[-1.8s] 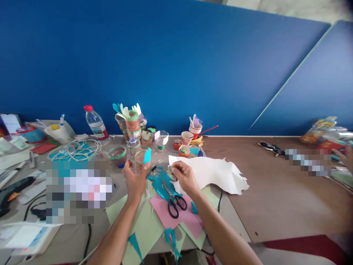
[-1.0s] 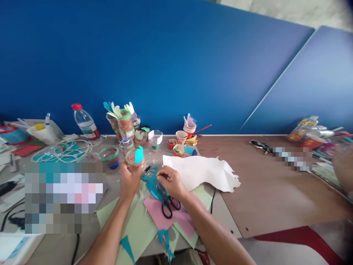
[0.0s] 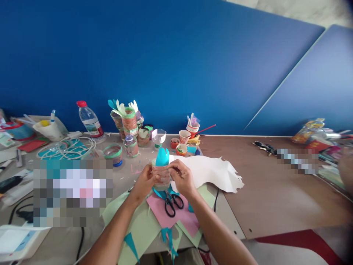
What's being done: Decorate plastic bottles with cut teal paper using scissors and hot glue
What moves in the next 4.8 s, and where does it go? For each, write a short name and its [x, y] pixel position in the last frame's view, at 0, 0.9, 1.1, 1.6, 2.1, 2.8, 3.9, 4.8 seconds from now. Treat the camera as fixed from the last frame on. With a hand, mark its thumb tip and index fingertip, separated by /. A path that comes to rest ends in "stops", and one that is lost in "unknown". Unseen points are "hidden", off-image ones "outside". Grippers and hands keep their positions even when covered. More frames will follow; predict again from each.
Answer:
cut plastic bottle with twine wrap and teal petals: [162, 174] [159, 172] [153, 166] [156, 163] [153, 163] [138, 157] [142, 157] [144, 159]
left hand: [161, 174]/[159, 168] [159, 170]/[157, 166] [150, 166]/[151, 164] [145, 164]/[151, 160] [148, 169]/[157, 162] [133, 163]/[141, 158] [139, 164]/[145, 156] [141, 164]/[146, 160]
right hand: [170, 169]/[166, 170] [168, 172]/[165, 173] [166, 173]/[164, 174] [162, 173]/[164, 176] [166, 170]/[167, 173] [153, 191]/[146, 193] [208, 180]/[205, 181] [207, 180]/[199, 172]

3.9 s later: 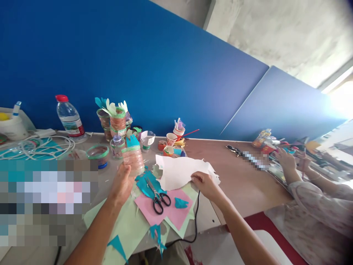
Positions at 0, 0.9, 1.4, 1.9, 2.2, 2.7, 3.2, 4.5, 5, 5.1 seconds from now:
cut plastic bottle with twine wrap and teal petals: [133, 158] [134, 159] [134, 159] [125, 159] [123, 160] stops
white paper sheet with jagged edges: [185, 172] [186, 169] [196, 173] [194, 174] [194, 176] [191, 178] [180, 179] [173, 168] stops
left hand: [130, 164]/[135, 156] [132, 164]/[135, 161] [137, 165]/[135, 161] [132, 169]/[126, 163] [129, 167]/[114, 158] [158, 179]/[158, 190] [157, 180]/[155, 180] [154, 178]/[152, 178] [155, 176]/[153, 181] [156, 176]/[152, 181]
right hand: [193, 177]/[190, 179] [192, 178]/[184, 171] [204, 177]/[196, 171] [201, 178]/[193, 173] [204, 178]/[195, 173] [200, 182]/[192, 178] [194, 185]/[186, 181] [165, 206]/[165, 205] [160, 206]/[164, 205] [160, 204]/[162, 203]

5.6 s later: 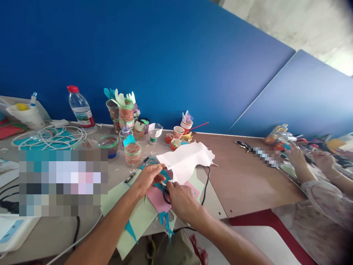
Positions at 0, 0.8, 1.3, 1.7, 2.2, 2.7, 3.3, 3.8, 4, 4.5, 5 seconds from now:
white paper sheet with jagged edges: [185, 160] [184, 160] [184, 160] [185, 161] [185, 163] [188, 164] [190, 168] [190, 169] [190, 169] [187, 165] [187, 165]
black-handled scissors: [167, 191] [191, 196] [182, 188] [182, 190] [183, 199] [187, 208] [181, 208] [185, 207] [183, 210] [182, 210] [184, 206]
left hand: [164, 165]/[166, 166] [158, 162]/[159, 162] [161, 164]/[158, 161] [164, 167]/[161, 168] [167, 175]/[166, 174] [169, 175]/[168, 179] [175, 182]/[173, 187] [175, 181]/[175, 187] [173, 176]/[173, 184] [178, 181]/[177, 184] [180, 183]/[176, 186]
right hand: [174, 195]/[170, 190] [197, 213]/[179, 197] [186, 191]/[174, 195] [182, 192]/[174, 195] [181, 203]/[174, 204] [187, 211]/[177, 212] [179, 211]/[169, 209] [181, 210]/[175, 211] [178, 214]/[172, 210] [180, 215]/[170, 208] [181, 207]/[173, 203]

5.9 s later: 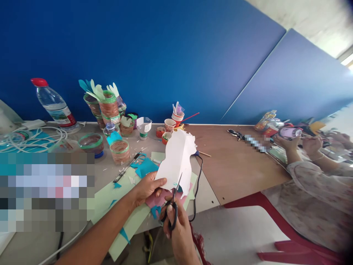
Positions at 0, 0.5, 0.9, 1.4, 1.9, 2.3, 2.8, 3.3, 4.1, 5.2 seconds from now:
white paper sheet with jagged edges: [177, 160] [177, 160] [177, 160] [177, 161] [177, 160] [178, 160] [178, 162] [177, 160] [183, 164] [191, 170]
black-handled scissors: [173, 201] [173, 201] [173, 201] [173, 202] [172, 202] [173, 202] [176, 207] [177, 207] [178, 214] [180, 208]
left hand: [169, 179]/[167, 182] [169, 179]/[167, 182] [170, 179]/[167, 182] [170, 180]/[167, 183] [170, 180]/[167, 183] [170, 180]/[168, 184] [168, 181]/[167, 186] [169, 182]/[167, 186] [166, 186]/[162, 190] [165, 170]/[164, 175]
right hand: [170, 203]/[164, 202] [169, 202]/[164, 201] [168, 203]/[164, 203] [169, 202]/[166, 208] [168, 202]/[164, 209] [167, 203]/[164, 210] [173, 207]/[169, 211] [174, 208]/[171, 211] [175, 220]/[174, 222] [179, 217]/[178, 217]

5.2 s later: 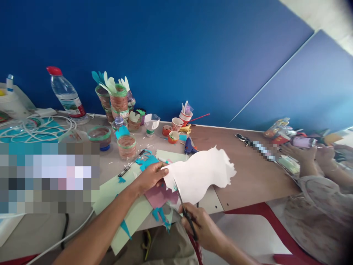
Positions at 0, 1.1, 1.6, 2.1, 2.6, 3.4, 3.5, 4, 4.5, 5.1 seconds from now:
white paper sheet with jagged edges: [199, 172] [192, 161] [186, 153] [177, 148] [173, 142] [173, 142] [173, 141] [191, 145] [182, 147] [183, 149]
black-handled scissors: [184, 209] [178, 196] [172, 179] [158, 172] [165, 170] [162, 172] [162, 173] [161, 179] [162, 174] [162, 172]
left hand: [171, 170]/[169, 173] [172, 174]/[166, 185] [166, 163]/[162, 167] [153, 155]/[149, 162] [154, 156]/[150, 161] [154, 156]/[155, 157] [154, 157]/[156, 157] [156, 159]/[157, 161] [156, 156]/[158, 157] [154, 154]/[154, 160]
right hand: [182, 218]/[181, 218] [173, 202]/[175, 204] [168, 183]/[167, 183] [154, 177]/[154, 176] [163, 177]/[161, 174] [158, 178]/[155, 173] [158, 180]/[155, 172] [158, 185]/[158, 180] [158, 180]/[158, 178] [158, 176]/[159, 178]

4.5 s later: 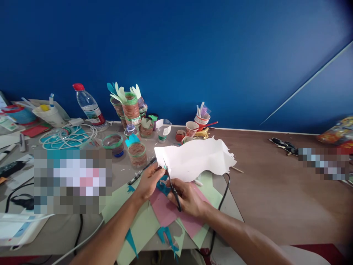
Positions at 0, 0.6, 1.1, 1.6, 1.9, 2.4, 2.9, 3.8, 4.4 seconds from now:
left hand: [165, 167]/[168, 168] [164, 164]/[164, 171] [165, 164]/[163, 167] [167, 167]/[164, 173] stops
right hand: [168, 195]/[168, 191] [167, 192]/[169, 192] [170, 186]/[170, 190] [168, 187]/[170, 191] [167, 188]/[171, 191] [168, 189]/[169, 191] stops

